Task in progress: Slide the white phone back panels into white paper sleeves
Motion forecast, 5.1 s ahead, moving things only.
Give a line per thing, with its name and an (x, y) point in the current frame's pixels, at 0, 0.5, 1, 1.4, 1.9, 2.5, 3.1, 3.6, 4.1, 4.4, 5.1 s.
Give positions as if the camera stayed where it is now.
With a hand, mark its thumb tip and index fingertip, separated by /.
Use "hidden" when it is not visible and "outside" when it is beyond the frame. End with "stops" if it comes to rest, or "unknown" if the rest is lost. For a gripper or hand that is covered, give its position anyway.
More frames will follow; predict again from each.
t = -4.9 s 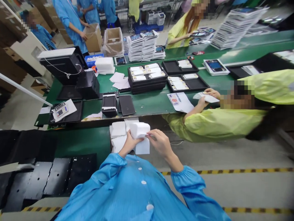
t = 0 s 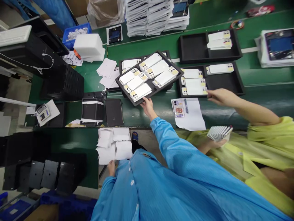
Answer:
stack of white paper sleeves: (105, 138) (105, 138) (105, 138) (105, 138) (105, 138) (105, 138) (105, 138) (105, 138) (106, 137) (105, 137) (114, 150)
black tray of white phone back panels: (149, 76) (149, 77) (148, 77) (148, 78) (151, 90) (149, 120) (150, 110) (149, 108) (150, 110) stops
right hand: (143, 97)/(146, 98) (143, 97)/(146, 99) (160, 84)/(162, 86) (158, 88)/(164, 86) (161, 110)/(167, 106) (156, 135)/(163, 137) (156, 124)/(162, 126) (152, 122)/(158, 124) (150, 144)/(151, 147) (153, 154)/(154, 157) (123, 154)/(122, 147)

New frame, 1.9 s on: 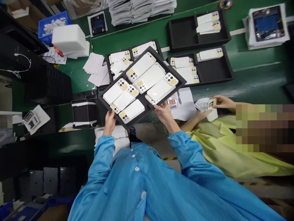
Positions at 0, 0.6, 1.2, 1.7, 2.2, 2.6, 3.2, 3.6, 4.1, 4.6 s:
stack of white paper sleeves: (102, 138) (102, 138) (102, 138) (102, 138) (102, 138) (101, 139) (111, 152) (112, 159) (98, 165) (76, 195)
black tray of white phone back panels: (142, 86) (143, 116) (143, 105) (143, 103) (144, 105) stops
left hand: (114, 110)/(113, 109) (119, 125)/(119, 125) unknown
right hand: (153, 106)/(159, 101) (152, 131)/(158, 131) (151, 119)/(157, 120) (147, 117)/(153, 119) (146, 139)/(148, 141) (151, 148)/(152, 150) (120, 153)/(119, 147) (120, 160)/(118, 153) (110, 166)/(107, 160) (88, 184)/(85, 177)

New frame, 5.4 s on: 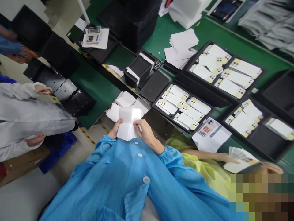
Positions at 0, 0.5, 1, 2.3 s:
stack of white paper sleeves: (129, 123) (106, 136) (96, 140) (101, 132)
left hand: (124, 117)/(129, 119) (107, 129)/(112, 130) (99, 131)/(104, 131) (104, 127)/(109, 123)
right hand: (134, 125)/(132, 125) (115, 137)/(114, 137) (104, 140)/(106, 140) (106, 133)/(116, 132)

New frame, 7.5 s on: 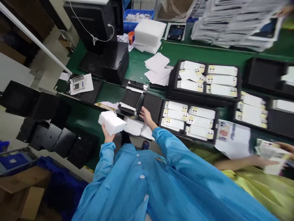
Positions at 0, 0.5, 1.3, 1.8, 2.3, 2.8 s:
stack of white paper sleeves: (112, 123) (114, 111) (104, 114) (137, 108) (113, 115) (88, 122)
black fixture with white tape strips: (130, 101) (128, 100) (104, 89) (104, 89) (104, 89) hidden
flat black rectangular plate: (152, 107) (152, 107) (152, 106) (152, 103) (131, 100) (100, 83)
left hand: (106, 122)/(113, 120) (112, 108)/(115, 106) (98, 110)/(103, 111) (135, 102)/(137, 107) (109, 110)/(111, 114) (77, 122)/(85, 120)
right hand: (141, 108)/(140, 108) (127, 107)/(129, 105) (145, 114)/(149, 114) (150, 114)/(157, 115) (131, 108)/(133, 109) (101, 89)/(107, 90)

